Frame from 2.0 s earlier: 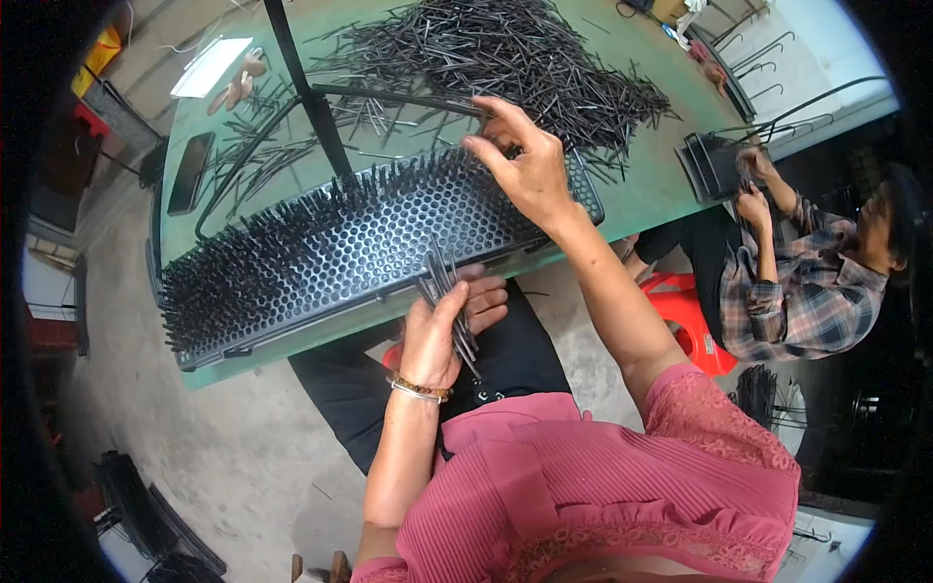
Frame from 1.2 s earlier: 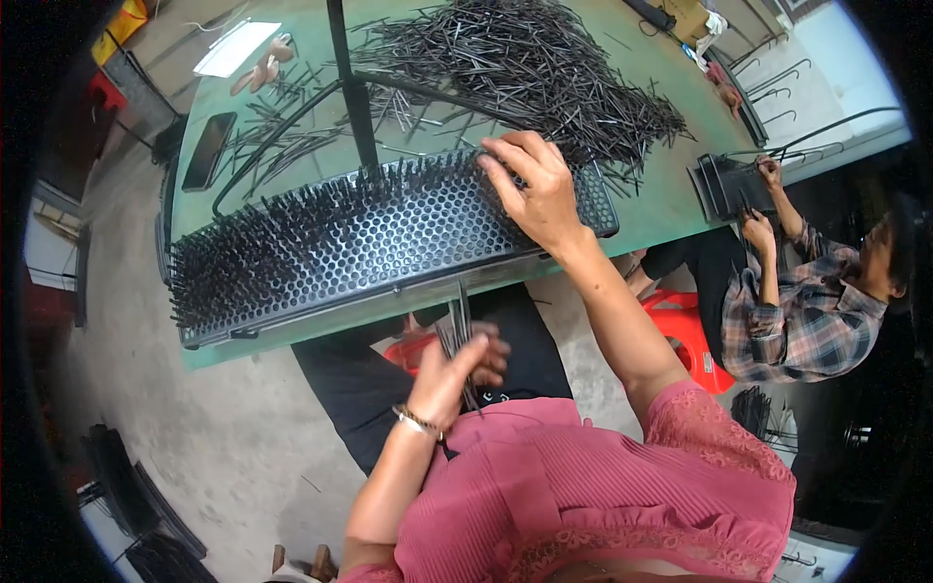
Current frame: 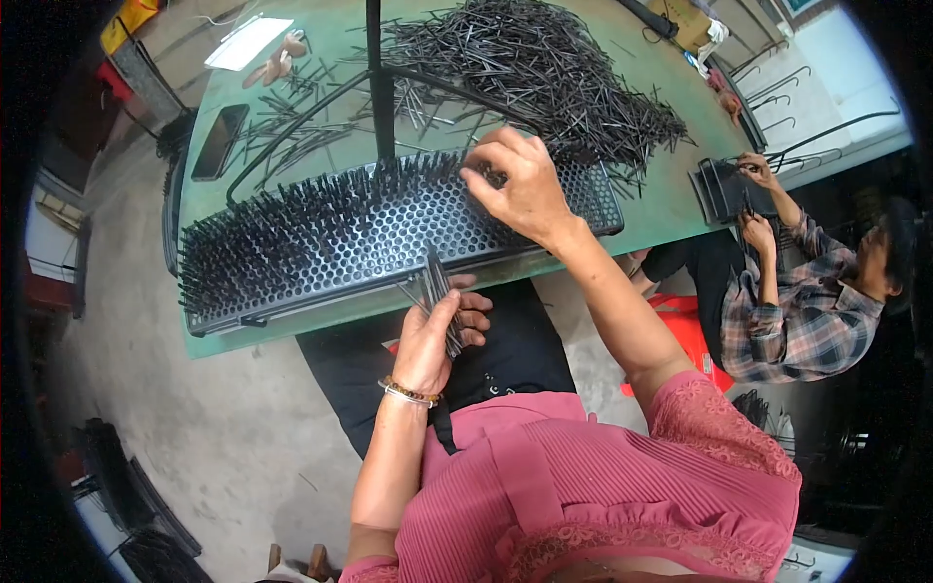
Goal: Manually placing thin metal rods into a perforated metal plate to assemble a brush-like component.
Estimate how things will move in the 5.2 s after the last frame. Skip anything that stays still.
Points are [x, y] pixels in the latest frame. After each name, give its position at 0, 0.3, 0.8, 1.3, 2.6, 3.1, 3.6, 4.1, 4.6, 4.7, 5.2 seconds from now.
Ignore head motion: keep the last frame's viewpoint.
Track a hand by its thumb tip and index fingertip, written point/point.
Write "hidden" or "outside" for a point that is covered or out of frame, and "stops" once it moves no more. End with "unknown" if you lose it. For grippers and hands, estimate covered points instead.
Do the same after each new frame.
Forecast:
small bundle of thin metal rods: [439, 296] [435, 287] [415, 292] [423, 298] [427, 298] [428, 300] [422, 311] [425, 310] stops
left hand: [452, 290]/[471, 283] [449, 280]/[468, 271] [430, 283]/[448, 271] [436, 286]/[459, 278] [437, 285]/[460, 276] [437, 285]/[462, 284] [433, 289]/[456, 278] [438, 290]/[460, 281] stops
right hand: [475, 171]/[477, 157] [444, 227]/[441, 217] [433, 176]/[425, 165] [423, 164]/[417, 146] [424, 184]/[407, 168] [423, 265]/[418, 255] [412, 158]/[406, 150] [397, 168]/[393, 153] [394, 179]/[388, 164] [391, 179]/[385, 163] [402, 177]/[396, 163]

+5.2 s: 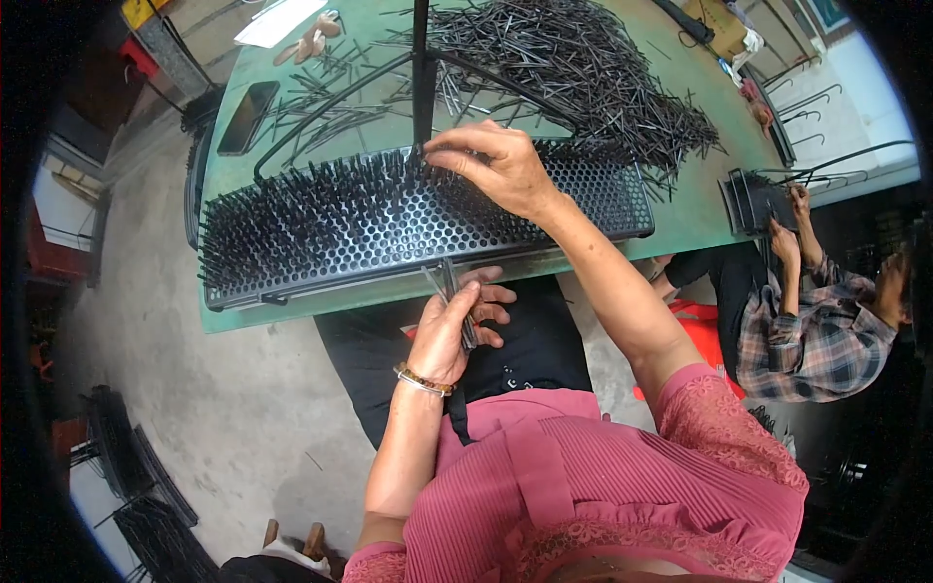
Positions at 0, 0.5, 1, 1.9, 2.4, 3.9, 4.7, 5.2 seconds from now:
small bundle of thin metal rods: [456, 299] [458, 301] [455, 307] [450, 291] [450, 291] [457, 218] hidden hidden
left hand: [472, 281]/[494, 274] [475, 283]/[497, 275] [477, 285]/[500, 289] [457, 277]/[485, 272] [457, 279]/[485, 274] [467, 285]/[473, 263] [487, 299]/[494, 282] [483, 301]/[493, 285]
right hand: [438, 162]/[433, 148] [431, 183]/[422, 167] [442, 275]/[440, 269] [417, 159]/[417, 144] [409, 175]/[409, 154] [472, 181]/[463, 176] [430, 167]/[429, 156] [420, 168]/[424, 155]

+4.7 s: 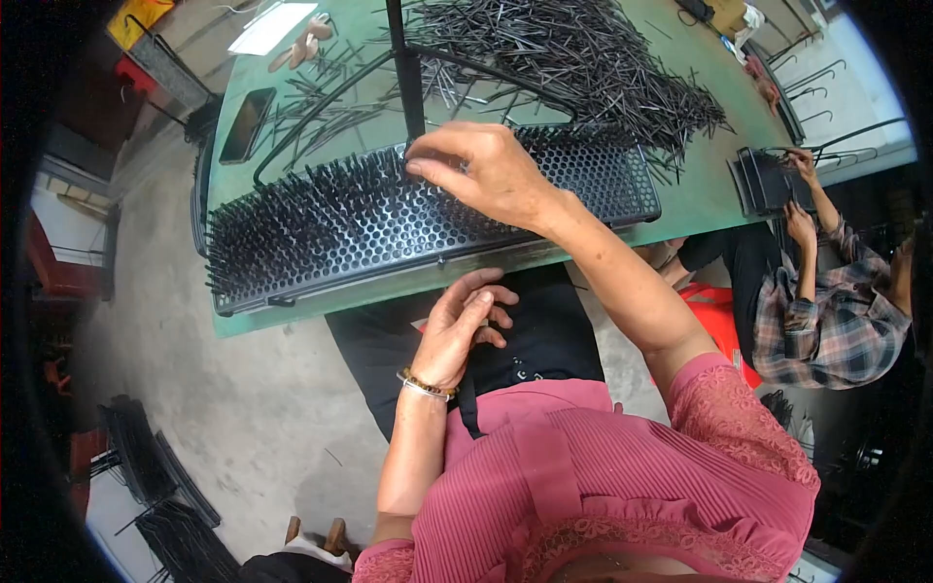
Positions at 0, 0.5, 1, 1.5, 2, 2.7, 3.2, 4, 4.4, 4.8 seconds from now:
thick bundle of thin metal rods: hidden hidden hidden hidden hidden hidden hidden hidden [406, 88] [397, 107]
right hand: [422, 163]/[421, 152] [412, 165]/[417, 151] [414, 177]/[410, 156] [418, 172]/[416, 149] [422, 185]/[425, 162] [628, 161]/[629, 151] [535, 51]/[532, 24] [518, 71]/[515, 50] [453, 98]/[452, 79] [440, 62]/[455, 67]

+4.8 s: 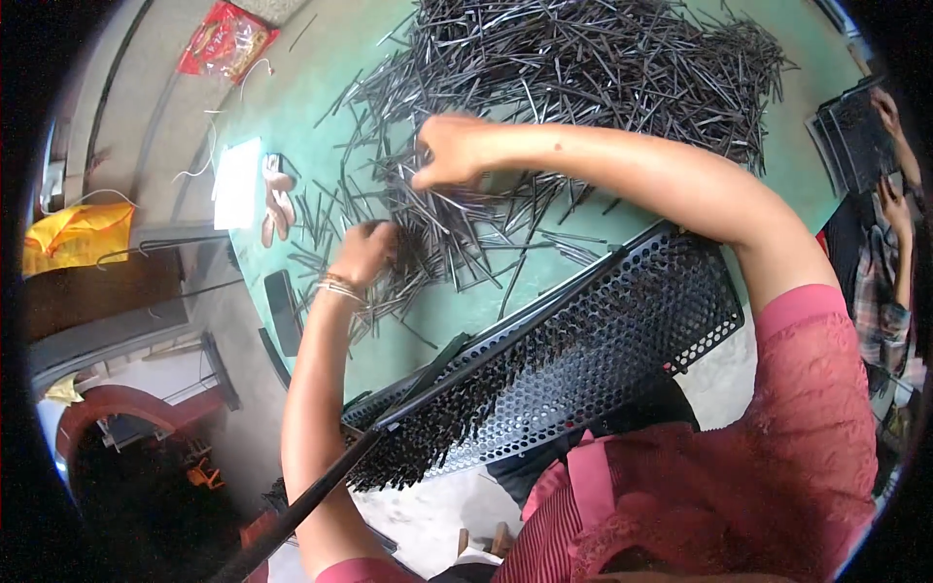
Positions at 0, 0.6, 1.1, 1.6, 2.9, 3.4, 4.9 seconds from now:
thick bundle of thin metal rods: [411, 240] [414, 236] [385, 228] [357, 206] [347, 222] [257, 217] [533, 431]
left hand: [394, 224]/[393, 235] [418, 208]/[402, 239] [380, 206]/[385, 204] [383, 187]/[364, 183] [310, 193]/[317, 186] [216, 214]/[227, 196] [564, 439]/[518, 428]
right hand: [422, 184]/[444, 167] [452, 181]/[455, 182] [408, 202]/[402, 209] [490, 151]/[476, 147] [533, 128]/[515, 128] [664, 227]/[622, 202] [573, 406]/[547, 404]

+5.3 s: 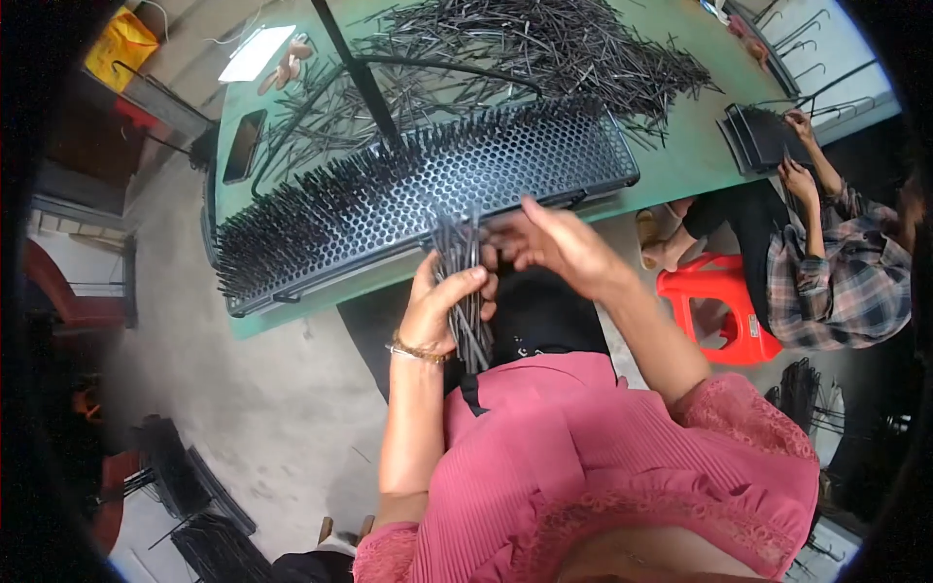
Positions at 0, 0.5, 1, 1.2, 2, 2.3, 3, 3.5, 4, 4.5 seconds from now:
thick bundle of thin metal rods: [464, 291] [486, 296] [462, 293] [458, 296] [465, 286] [464, 287] [470, 291] [471, 291] [403, 233] [436, 245]
left hand: [480, 271]/[478, 236] [506, 282]/[504, 255] [479, 278]/[474, 250] [471, 276]/[474, 255] [487, 266]/[477, 243] [473, 257]/[475, 241] [478, 264]/[485, 250] [488, 265]/[486, 249] [441, 213]/[400, 195] [460, 231]/[458, 223]
right hand: [530, 199]/[491, 230] [494, 156]/[487, 130] [427, 131]/[424, 107] [422, 148]/[420, 130] [454, 199]/[451, 206] [475, 91]/[467, 89] [442, 134]/[439, 117] [437, 140]/[428, 127] [482, 180]/[429, 200] [494, 216]/[458, 221]

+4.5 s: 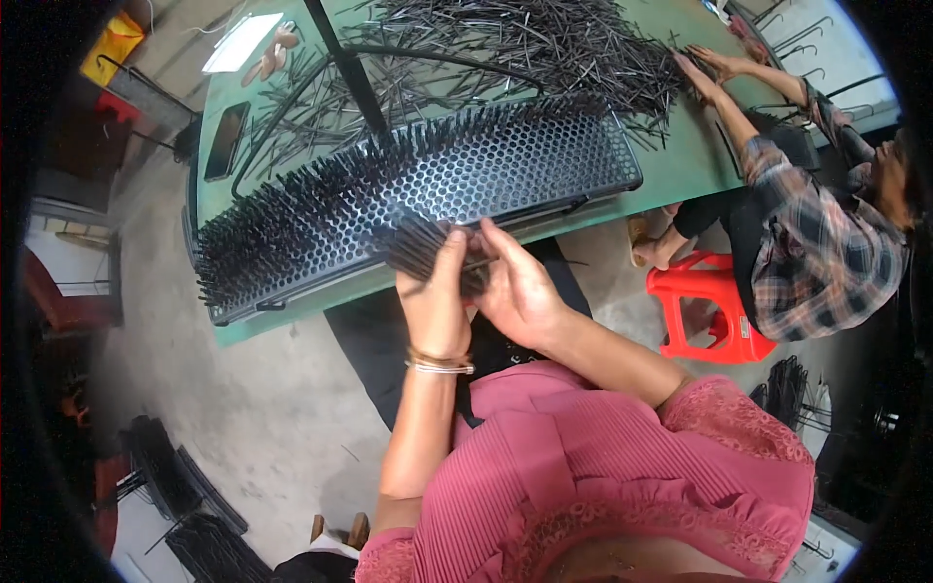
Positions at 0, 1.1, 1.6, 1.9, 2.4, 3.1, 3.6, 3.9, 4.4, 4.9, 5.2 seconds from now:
thick bundle of thin metal rods: [430, 252] [459, 257] [455, 264] [450, 270] [445, 274] [417, 287] [440, 271] [439, 272] [441, 275] [433, 275] [427, 266]
left hand: [456, 237]/[454, 228] [478, 242]/[487, 232] [466, 247]/[481, 248] [468, 254]/[473, 245] [469, 264]/[472, 252] [430, 277]/[441, 280] [461, 261]/[470, 261] [461, 269]/[470, 266] [465, 272]/[470, 264] [459, 273]/[464, 264] [457, 263]/[459, 243]
right hand: [492, 221]/[454, 226] [484, 107]/[471, 110] [476, 94]/[472, 75] [468, 104]/[466, 80] [466, 106]/[461, 83] [494, 231]/[453, 211] [474, 162]/[462, 148] [434, 135]/[432, 125] [413, 138]/[414, 128] [409, 149]/[410, 138] [432, 220]/[433, 219]

